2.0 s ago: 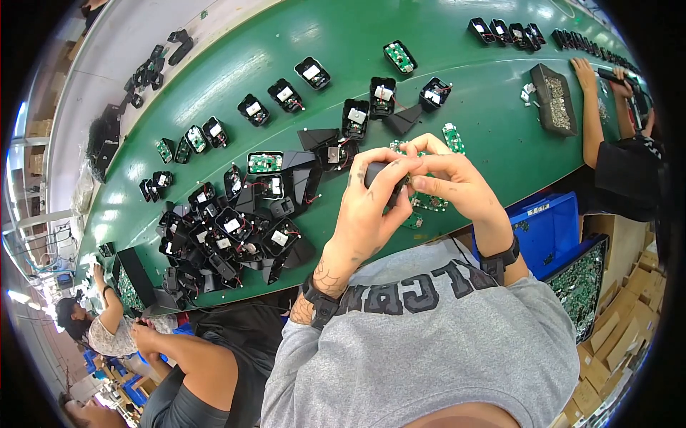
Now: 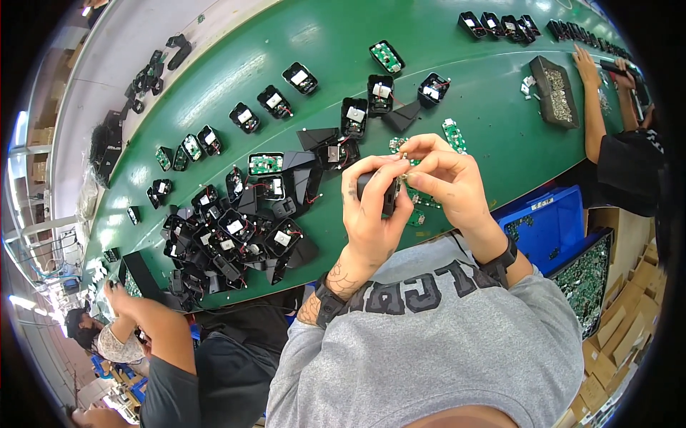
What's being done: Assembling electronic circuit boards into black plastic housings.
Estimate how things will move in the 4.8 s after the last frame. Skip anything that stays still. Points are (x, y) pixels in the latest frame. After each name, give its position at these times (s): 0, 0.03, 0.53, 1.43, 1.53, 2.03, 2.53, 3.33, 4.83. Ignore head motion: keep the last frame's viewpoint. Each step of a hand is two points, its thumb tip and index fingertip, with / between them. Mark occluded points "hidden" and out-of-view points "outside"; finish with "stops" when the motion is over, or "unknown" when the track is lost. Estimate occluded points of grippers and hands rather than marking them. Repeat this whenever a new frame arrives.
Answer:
black housing with green circuit board: (379, 193) (379, 192) (381, 195) (389, 175) (392, 173) (392, 172) (385, 142) (435, 44) (420, 42)
black plastic housing with wires: (162, 187) (162, 187) (162, 187) (162, 187) (162, 187) (162, 187) (162, 187) (162, 187) (403, 166)
green circuit board: (454, 135) (454, 135) (454, 135) (454, 135) (454, 135) (454, 135) (454, 135) (454, 135) (488, 128)
left hand: (400, 186)/(399, 164) (400, 186)/(399, 164) (397, 190)/(398, 165) (383, 176)/(381, 133) (383, 175)/(379, 127) (395, 184)/(366, 125) (382, 163)/(391, 122) (154, 200)/(152, 199) (401, 182)/(381, 141)
right hand: (412, 181)/(413, 182) (411, 181)/(412, 183) (409, 181)/(411, 173) (400, 205)/(394, 170) (401, 202)/(393, 170) (402, 199)/(391, 167) (397, 143)/(379, 117) (435, 39)/(431, 26) (461, 151)/(471, 120)

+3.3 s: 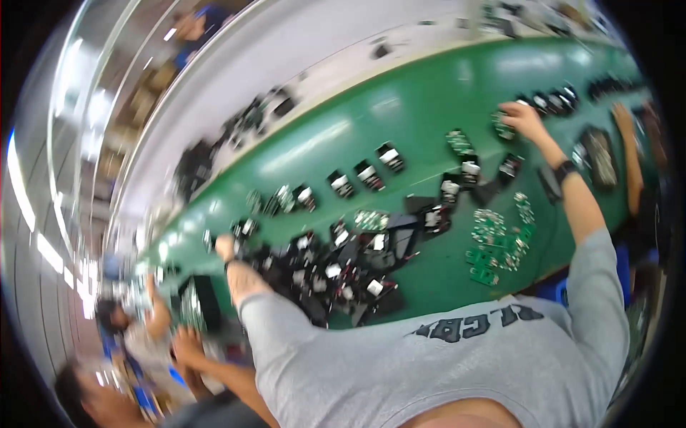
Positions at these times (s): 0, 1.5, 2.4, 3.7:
black plastic housing with wires: (248, 227) (486, 228) (484, 235) (479, 243)
green circuit board: (524, 208) (543, 198) (514, 214) (506, 216)
left hand: (234, 231)/(231, 229) (480, 243)/(465, 211) (489, 237)/(483, 214) (485, 240)/(483, 229)
right hand: (502, 121)/(498, 108) (522, 222)/(531, 194) (502, 258)/(497, 244) (490, 237)/(492, 235)

